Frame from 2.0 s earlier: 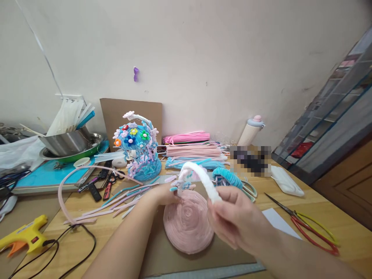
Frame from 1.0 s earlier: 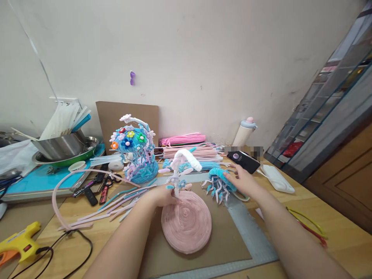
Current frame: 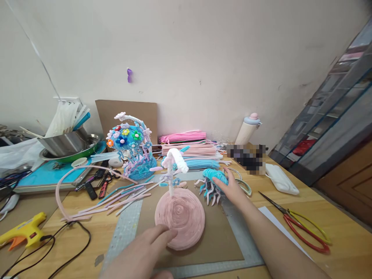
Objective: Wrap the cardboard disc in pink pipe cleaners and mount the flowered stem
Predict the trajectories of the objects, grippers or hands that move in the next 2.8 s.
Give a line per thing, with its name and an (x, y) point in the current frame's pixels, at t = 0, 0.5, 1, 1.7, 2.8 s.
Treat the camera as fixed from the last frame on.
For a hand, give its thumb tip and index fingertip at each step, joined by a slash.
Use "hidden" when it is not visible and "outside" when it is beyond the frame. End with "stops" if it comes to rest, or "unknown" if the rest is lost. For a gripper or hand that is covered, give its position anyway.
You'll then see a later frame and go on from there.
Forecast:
pink disc stand with white flowered stem: (180, 215) (179, 216) (171, 217) stops
blue pipe-cleaner jellyfish dome: (214, 182) (210, 186) (217, 182) (187, 218) (182, 200)
left hand: (162, 277)/(176, 234) (188, 233)/(188, 208) unknown
right hand: (215, 177)/(222, 167) (221, 175)/(219, 173) (231, 171)/(221, 177) (214, 241)/(207, 216) (199, 234)/(192, 169)

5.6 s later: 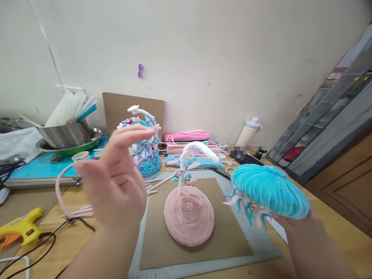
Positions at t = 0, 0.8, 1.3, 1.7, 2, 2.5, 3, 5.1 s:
pink disc stand with white flowered stem: (188, 212) (188, 207) (185, 203) stops
blue pipe-cleaner jellyfish dome: (269, 194) (227, 179) (207, 171) (213, 166) stops
clear string of pearl beads: hidden hidden hidden (229, 145) (227, 145) (233, 135) (231, 121) (245, 123)
pale pink pipe cleaner: hidden hidden hidden hidden hidden (215, 146) (212, 137) (225, 126)
left hand: (174, 191)/(200, 158) (198, 237)/(213, 222) (190, 232)/(206, 219) (189, 228)/(199, 215) (191, 230)/(199, 217) (192, 233)/(199, 219) (192, 231)/(198, 217) (254, 225)/(253, 217)
right hand: (299, 205)/(263, 168) (240, 170)/(223, 172) (213, 164)/(211, 166) (232, 140)/(233, 138) (228, 139)/(227, 138) (236, 111)/(235, 111) (236, 87)/(234, 91) (260, 82)/(256, 83)

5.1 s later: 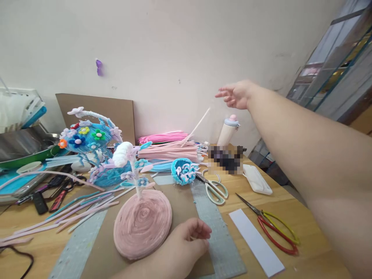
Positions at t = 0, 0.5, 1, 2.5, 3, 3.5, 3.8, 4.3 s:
clear string of pearl beads: (214, 124) (253, 66) (333, 66) hidden hidden outside outside outside
pale pink pipe cleaner: (196, 128) (229, 69) (277, 67) (144, 255) (203, 135) hidden hidden hidden
small white battery box with light wire: hidden hidden (274, 169) (170, 278) (170, 278) (170, 278) (170, 278) outside
small white battery box with light wire: hidden hidden (278, 222) outside outside outside hidden hidden
left hand: (206, 246)/(210, 234) (206, 243)/(209, 231) (204, 233)/(190, 191) unknown
right hand: (224, 80)/(222, 81) outside unknown

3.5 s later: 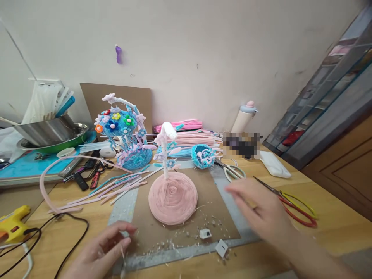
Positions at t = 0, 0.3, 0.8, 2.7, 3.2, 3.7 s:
clear string of pearl beads: (169, 242) (148, 236) (155, 241) (111, 251) (131, 246) (110, 257)
small white battery box with light wire: (205, 233) (205, 233) (206, 246) (345, 186) (270, 189) (228, 190)
small white battery box with light wire: (221, 248) hidden hidden (352, 204) hidden hidden
left hand: (132, 234)/(132, 232) (125, 224)/(123, 211) (104, 255)/(96, 232) (105, 219)/(114, 213) (138, 216)/(145, 193) unknown
right hand: (233, 192)/(224, 189) (219, 248)/(208, 235) (213, 250)/(204, 248) (333, 180)/(344, 193) unknown

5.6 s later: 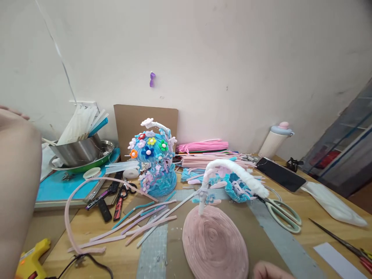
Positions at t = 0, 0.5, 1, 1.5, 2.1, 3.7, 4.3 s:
clear string of pearl beads: (154, 256) (154, 256) (154, 256) (154, 256) outside hidden hidden

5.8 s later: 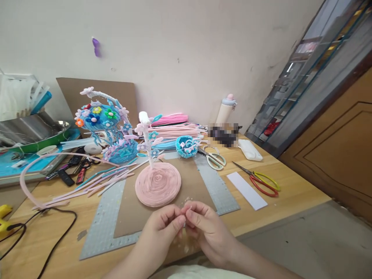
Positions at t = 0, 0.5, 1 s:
clear string of pearl beads: (186, 225) (177, 207) (188, 201)
left hand: (190, 214)/(183, 229) (176, 204)/(172, 219) (189, 198)/(186, 213)
right hand: (185, 211)/(183, 215) (264, 179)/(264, 182) (272, 186)/(272, 187)

